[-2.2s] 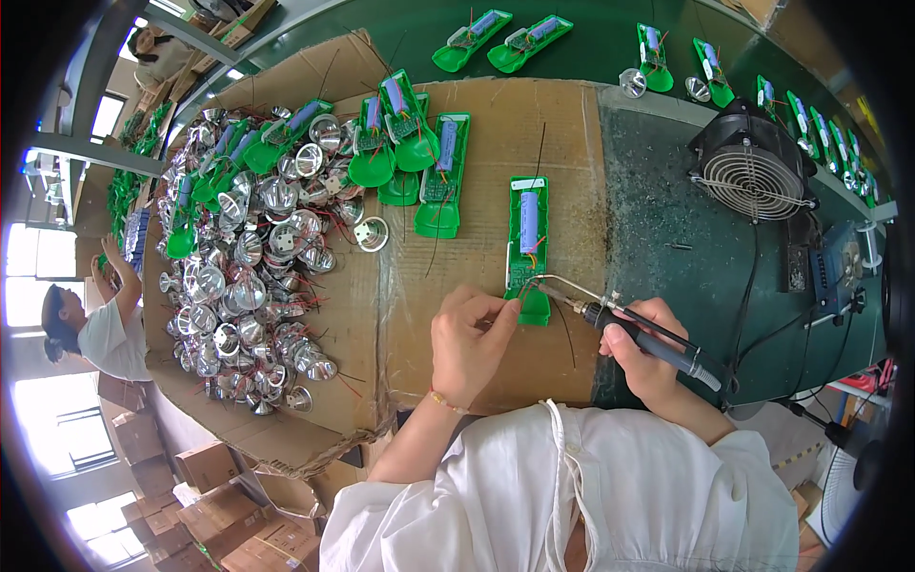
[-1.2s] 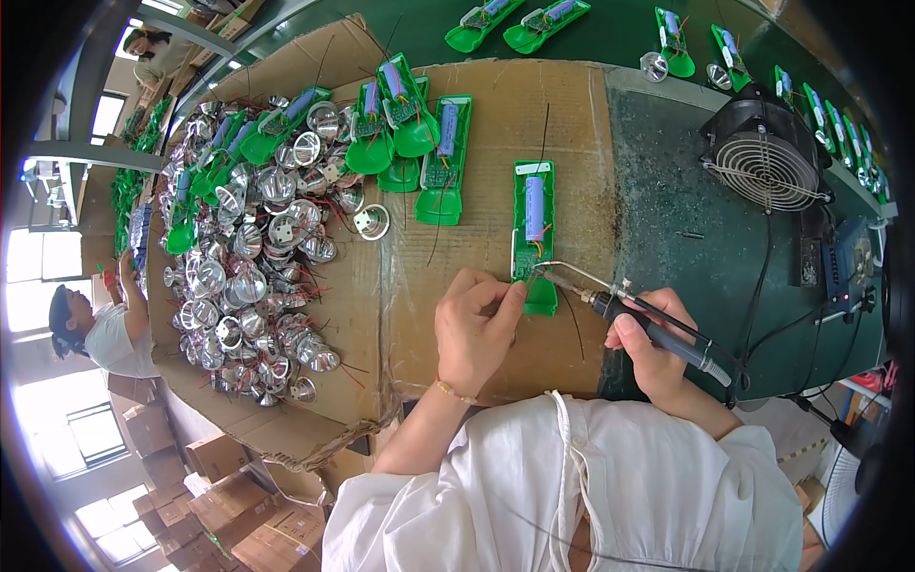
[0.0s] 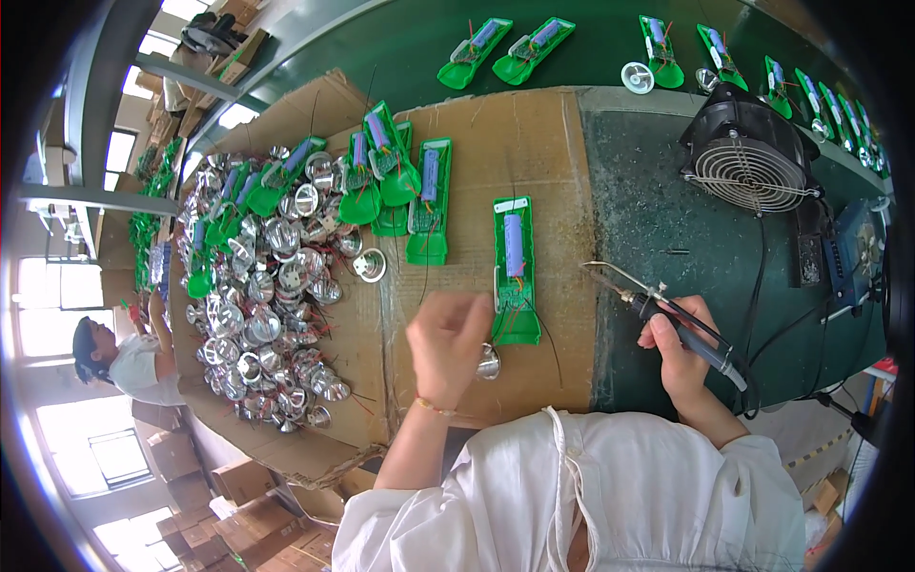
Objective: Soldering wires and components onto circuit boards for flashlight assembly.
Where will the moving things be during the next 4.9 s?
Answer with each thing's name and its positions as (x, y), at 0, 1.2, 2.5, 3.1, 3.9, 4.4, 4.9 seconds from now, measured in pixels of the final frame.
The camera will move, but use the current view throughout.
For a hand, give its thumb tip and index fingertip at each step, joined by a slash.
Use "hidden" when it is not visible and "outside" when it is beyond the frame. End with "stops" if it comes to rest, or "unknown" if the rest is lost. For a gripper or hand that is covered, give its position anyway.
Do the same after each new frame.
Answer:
soldering iron with solder feeder: (675, 323) (675, 317) (675, 319) (686, 301) (682, 320) (634, 349) (629, 347)
green flashlight housing with battery: (533, 50) (533, 50) (557, 68) (525, 264) stops
left hand: (483, 300)/(480, 297) (499, 200)/(502, 195) (540, 90)/(528, 54) (406, 282)/(375, 274) (456, 316)/(449, 314) (508, 307)/(499, 309) (511, 304)/(499, 309)
right hand: (657, 315)/(665, 307) (651, 307)/(656, 304) (641, 319)/(652, 312) (671, 290)/(672, 285) (669, 314)/(672, 305) (604, 341)/(616, 332) (598, 335)/(608, 329)

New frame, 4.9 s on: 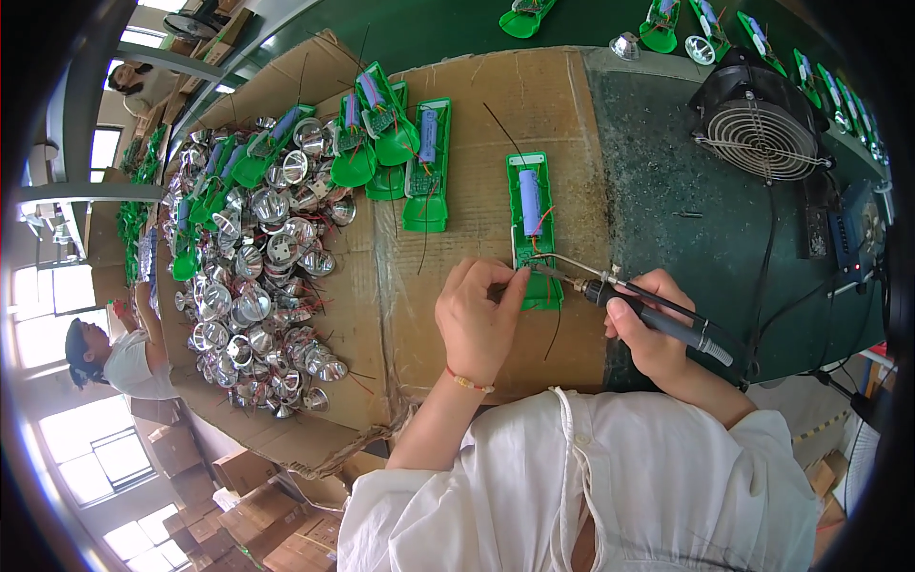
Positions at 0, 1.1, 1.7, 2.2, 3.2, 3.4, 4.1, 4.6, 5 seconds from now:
soldering iron with solder feeder: (646, 313) (656, 318) (651, 314) (667, 309) (686, 291) (685, 290) (704, 266) (708, 265) (702, 270)
green flashlight housing with battery: (526, 14) (526, 14) (526, 14) (526, 14) (526, 14) outside (536, 237) stops
silver reflector cup with wires: hidden hidden hidden hidden hidden hidden hidden (370, 249) (425, 287)
left hand: (519, 269)/(507, 275) (523, 297)/(515, 294) (526, 276)/(517, 275) (523, 271)/(513, 272) (571, 15)/outside (570, 38)/(553, 4) (301, 229)/(250, 230) (403, 280)/(380, 278) (364, 212)/(356, 215)
right hand: (614, 300)/(624, 295) (630, 309)/(638, 300) (624, 307)/(632, 298) (642, 300)/(648, 290) (657, 279)/(668, 271) (657, 278)/(668, 271) (686, 251)/(687, 247) stops

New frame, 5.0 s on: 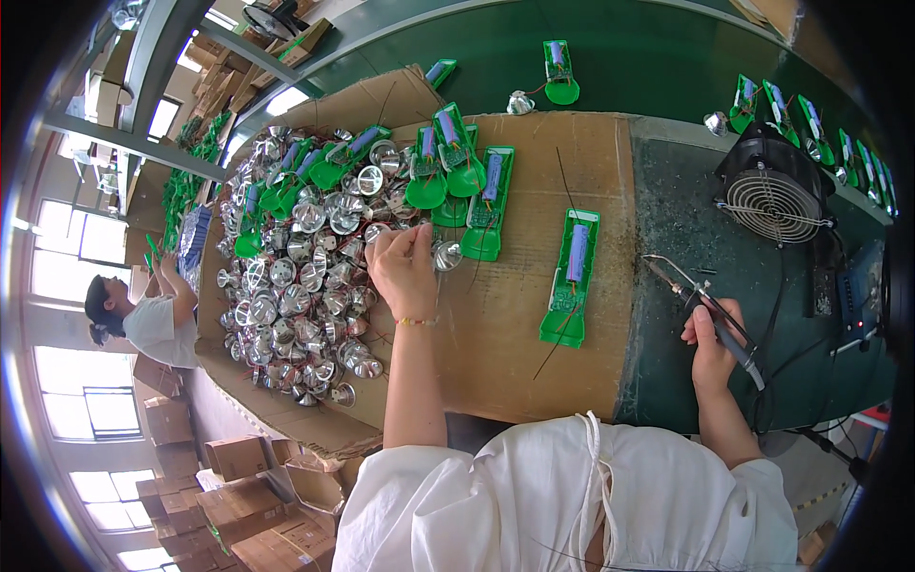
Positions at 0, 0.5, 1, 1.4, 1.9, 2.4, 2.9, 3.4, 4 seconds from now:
soldering iron with solder feeder: (713, 320) (671, 358) (662, 363) (670, 361) (670, 363) (664, 345) (660, 348) (691, 344) (710, 331)
silver reflector cup with wires: (471, 303) (535, 361) (534, 368) (533, 374) (533, 366) (541, 368) (537, 365) stops
left hand: (429, 229)/(420, 230) (550, 323)/(543, 318) (564, 317)/(554, 318) (565, 317)/(554, 318) (548, 323)/(544, 319) (562, 315)/(555, 318) (559, 314)/(553, 318) (544, 322)/(541, 321) (638, 94)/(624, 75)
right hand: (701, 305)/(704, 303) (650, 353)/(661, 338) (633, 354)/(648, 350) (650, 350)/(658, 343) (644, 353)/(653, 344) (640, 330)/(646, 333) (640, 337)/(646, 334) (674, 332)/(680, 330) (691, 314)/(697, 315)

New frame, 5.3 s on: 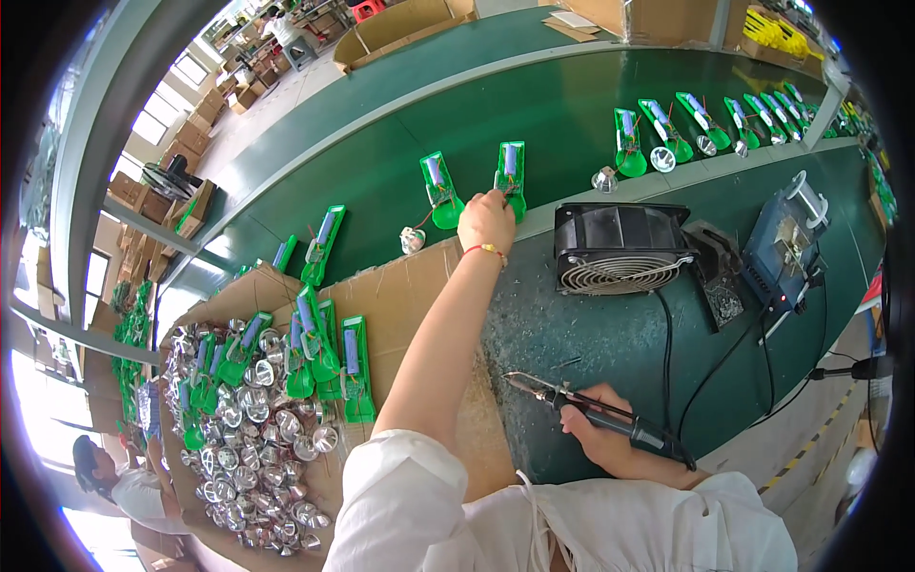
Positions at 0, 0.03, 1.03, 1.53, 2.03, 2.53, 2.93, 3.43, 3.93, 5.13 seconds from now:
soldering iron with solder feeder: (598, 410) (596, 411) (562, 450) (560, 448) (557, 448) (563, 447) (586, 431) (614, 409) (609, 399) (600, 407)
green flashlight housing with battery: (510, 180) (508, 180) (482, 395) (482, 395) (482, 395) (482, 395) (478, 397) (503, 272) (531, 195) (531, 195)
silver reflector cup with wires: hidden hidden hidden hidden hidden hidden hidden (477, 352) (508, 233) (508, 233)
left hand: (507, 206)/(498, 202) (502, 205)/(494, 203) (455, 436)/(452, 435) (456, 434)/(453, 433) (456, 434)/(455, 433) (455, 434)/(454, 433) (450, 439)/(450, 436) (468, 305)/(461, 316) (357, 281)/(329, 302) (346, 465)/(333, 440)
right hand: (563, 407)/(573, 399) (563, 408)/(572, 400) (537, 450)/(546, 437) (533, 446)/(543, 436) (532, 447)/(542, 436) (540, 449)/(549, 436) (570, 432)/(580, 420) (589, 399)/(598, 394) (592, 391)/(598, 387) (588, 401)/(590, 391)

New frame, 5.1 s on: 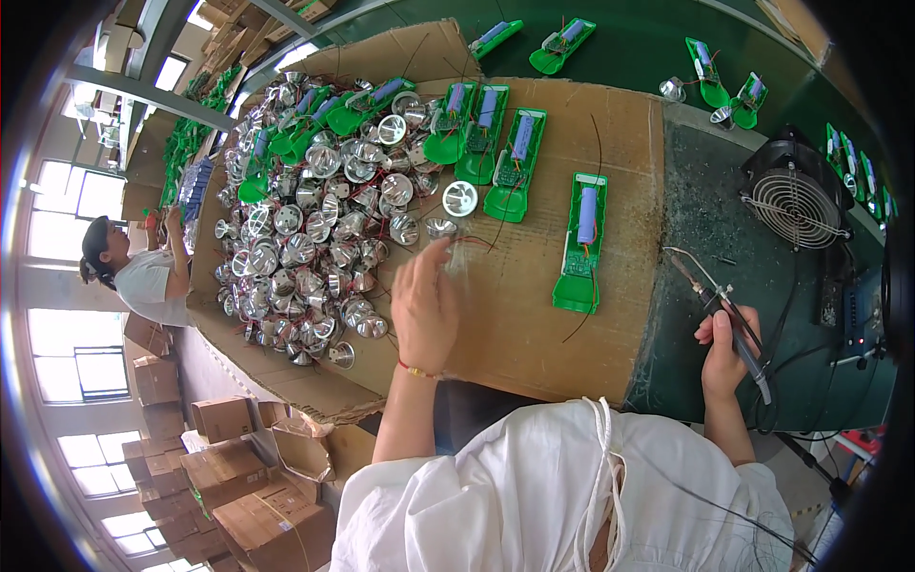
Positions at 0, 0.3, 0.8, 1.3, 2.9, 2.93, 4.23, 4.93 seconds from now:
soldering iron with solder feeder: (726, 323) (725, 324) (674, 337) (676, 332) (678, 322) (678, 322) (718, 320) (726, 312)
green flashlight housing with battery: (582, 243) (582, 243) (582, 243) (582, 243) (582, 243) (582, 243) (616, 208) (710, 76)
green flashlight housing with battery: (562, 46) (562, 46) (562, 46) (562, 46) (562, 46) (562, 46) (562, 46) (628, 95)
silver reflector cup with wires: (440, 229) (440, 229) hidden hidden hidden hidden (595, 291) (683, 100)
left hand: (441, 273)/(445, 236) (476, 248)/(477, 238) (561, 286)/(555, 286) (567, 283)/(559, 284) (562, 282)/(550, 285) (564, 282)/(551, 285) (574, 266)/(563, 272) (615, 133)/(594, 126)
right hand: (721, 311)/(722, 304) (716, 312)/(718, 307) (647, 332)/(660, 319) (652, 316)/(658, 316) (656, 309)/(661, 303) (655, 310)/(660, 303) (708, 309)/(711, 306) (714, 297)/(714, 296)

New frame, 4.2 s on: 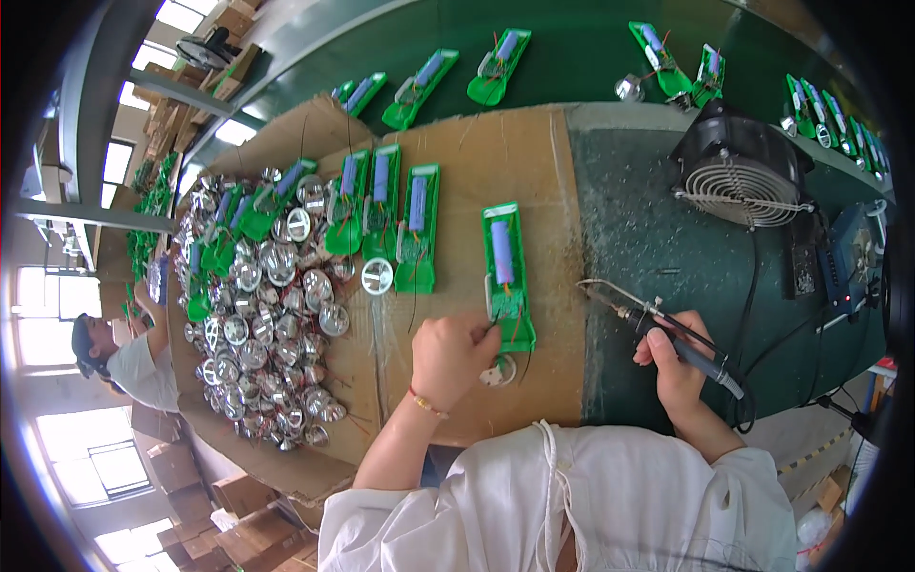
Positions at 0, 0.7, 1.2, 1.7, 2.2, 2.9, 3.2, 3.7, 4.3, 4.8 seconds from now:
soldering iron with solder feeder: (669, 337) (679, 322) (676, 322) (654, 361) (626, 369) (637, 368) (636, 365) (633, 372) (619, 361) (632, 360)
green flashlight housing with battery: (506, 276) (596, 75) stops
green flashlight housing with battery: (499, 67) (522, 118) (515, 288) stops
silver reflector cup with wires: (497, 370) (575, 113) stops
silver reflector cup with wires: (376, 276) (376, 276) (376, 276) (424, 355) hidden hidden hidden (462, 346) (474, 345) (472, 343)
left hand: (499, 320)/(490, 326) (521, 158)/(498, 155) (370, 299)/(376, 291) (405, 323)/(411, 315) (504, 335)/(497, 332) (507, 331)/(500, 331) (506, 332)/(497, 328) (478, 344)/(473, 335) (504, 336)/(497, 335) (503, 334)/(495, 335)
right hand: (654, 330)/(659, 323) (662, 310)/(664, 308) (662, 311)/(663, 308) (630, 352)/(637, 344) (594, 362)/(606, 353) (610, 358)/(619, 348) (607, 359)/(616, 347) (606, 363)/(614, 352) (589, 350)/(598, 343) (609, 348)/(616, 341)

